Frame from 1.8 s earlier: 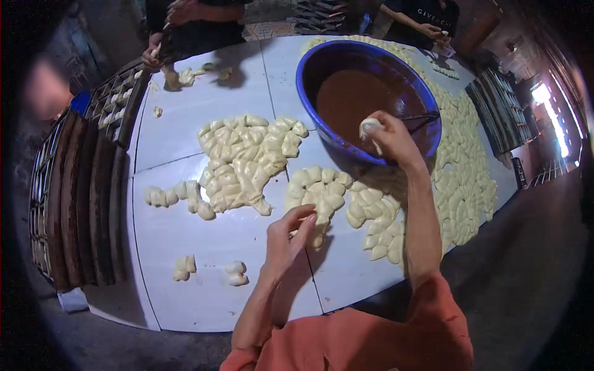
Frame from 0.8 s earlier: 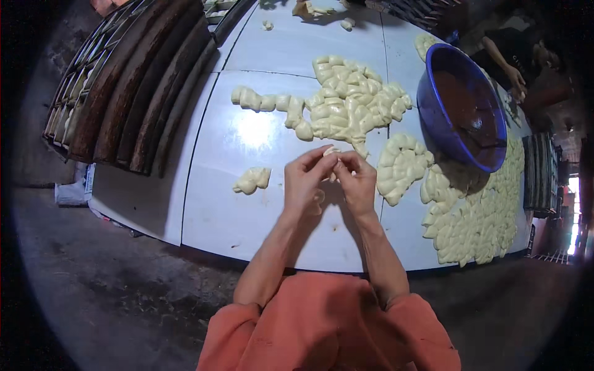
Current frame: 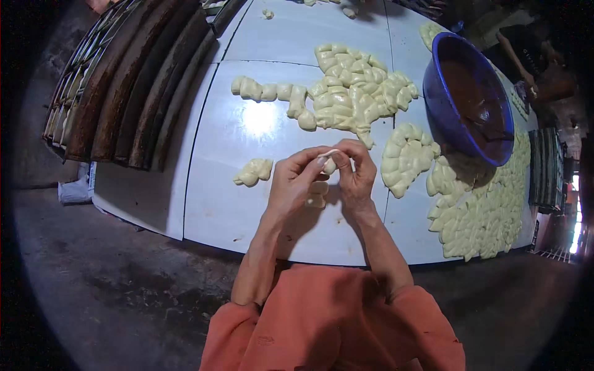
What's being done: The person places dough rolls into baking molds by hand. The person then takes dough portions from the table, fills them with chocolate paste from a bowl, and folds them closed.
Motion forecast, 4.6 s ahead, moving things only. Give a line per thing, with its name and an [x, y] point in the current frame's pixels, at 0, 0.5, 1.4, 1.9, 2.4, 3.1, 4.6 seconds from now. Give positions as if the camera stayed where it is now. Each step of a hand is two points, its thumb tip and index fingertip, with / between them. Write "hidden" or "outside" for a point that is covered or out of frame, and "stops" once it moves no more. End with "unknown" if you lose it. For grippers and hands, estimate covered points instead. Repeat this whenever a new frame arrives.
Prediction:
pale dough piece: [329, 163] [322, 170] stops
pale dough piece: [263, 169] [263, 169] [250, 178] [268, 169] [302, 165] [422, 170] [385, 155]
left hand: [321, 158]/[328, 149] [327, 166]/[328, 161] [246, 182]/[235, 151] [261, 176]/[257, 168] [265, 178]/[250, 156] [431, 184]/[421, 135] [384, 156]/[379, 148]
right hand: [333, 152]/[337, 144] [326, 152]/[333, 154] [258, 178]/[258, 160] [261, 171]/[265, 166] [306, 162]/[299, 149] [415, 167]/[417, 154] [386, 170]/[394, 153]

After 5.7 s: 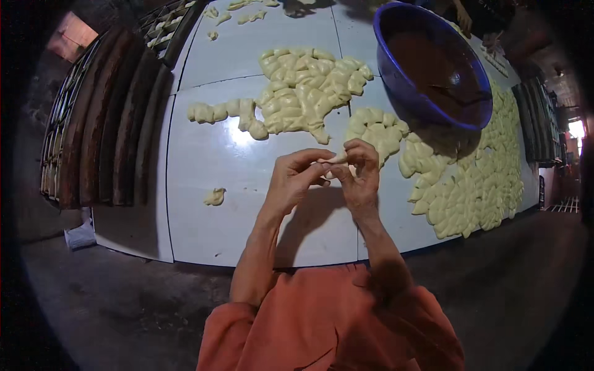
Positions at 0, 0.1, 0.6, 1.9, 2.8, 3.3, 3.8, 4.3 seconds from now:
pale dough piece: [336, 161] [333, 170] [320, 193] [312, 193] stops
pale dough piece: [259, 131] [259, 131] [259, 131] [317, 134] [383, 142] [419, 99] [403, 127] [334, 147]
left hand: [323, 162]/[327, 151] [326, 166]/[334, 159] [309, 177]/[308, 171] [276, 138]/[263, 119] [399, 156]/[372, 114] [368, 156]/[362, 145] [388, 124]/[398, 128] [321, 143]/[324, 139]
right hand: [329, 166]/[333, 158] [333, 162]/[343, 154] [324, 198]/[325, 185] [328, 120]/[320, 119] [406, 125]/[402, 121] [417, 97]/[417, 98] [418, 100]/[414, 100] [329, 154]/[337, 135]

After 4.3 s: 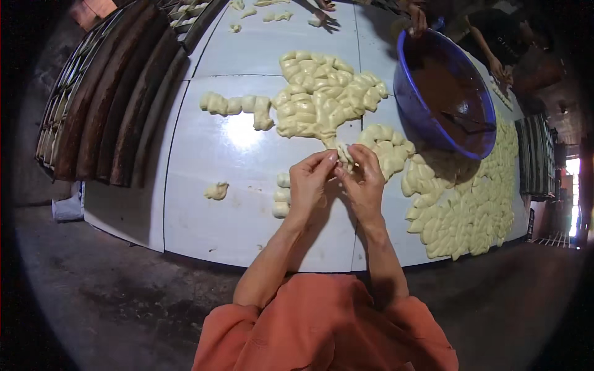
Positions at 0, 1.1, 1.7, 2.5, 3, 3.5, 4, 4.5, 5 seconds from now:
pale dough piece: [343, 159] [332, 181] [317, 190] hidden hidden [320, 188] stops
pale dough piece: [216, 191] [216, 191] [216, 191] [272, 192] [335, 191] [448, 120] [439, 113] [422, 147] [343, 158]
left hand: [333, 153]/[335, 149] [331, 174]/[336, 169] [278, 172]/[272, 160] [263, 187]/[263, 182] [344, 182]/[335, 142] [377, 180]/[371, 155] [371, 173]/[369, 163] [393, 155]/[399, 155] [338, 157]/[338, 151]
right hand: [339, 165]/[349, 148] [334, 166]/[339, 162] [326, 188]/[323, 182] [275, 189]/[270, 180] [339, 181]/[338, 170] [451, 110]/[448, 112] [435, 111]/[435, 113] [431, 127]/[429, 127] [341, 171]/[348, 150]

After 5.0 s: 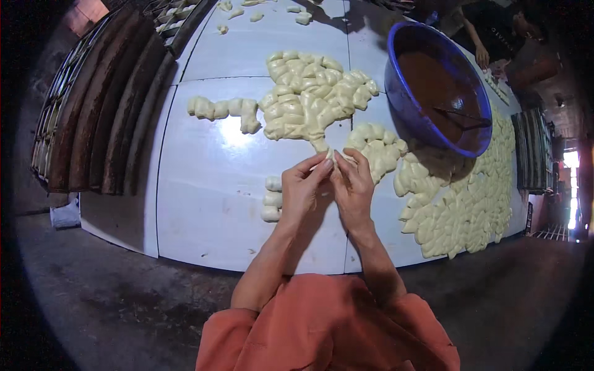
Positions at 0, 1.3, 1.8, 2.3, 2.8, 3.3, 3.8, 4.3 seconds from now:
pale dough piece: [331, 159] [319, 180] [315, 184] [305, 178] [312, 180] stops
small folded dough roll: [270, 213] [270, 213] [270, 213] [270, 213] [270, 213] [275, 216] [275, 235] [275, 215]
left hand: [326, 158]/[327, 152] [314, 174]/[320, 167] [314, 176]/[317, 172] [271, 208]/[267, 164] [271, 217]/[274, 183] [272, 223]/[268, 213] [278, 236]/[277, 223] [256, 209]/[249, 202]
right hand: [330, 172]/[337, 150] [319, 179]/[327, 168] [321, 175]/[327, 168] [313, 171]/[310, 166] [309, 188]/[315, 166] [278, 212]/[286, 215] [284, 239]/[283, 228] [277, 219]/[286, 206]

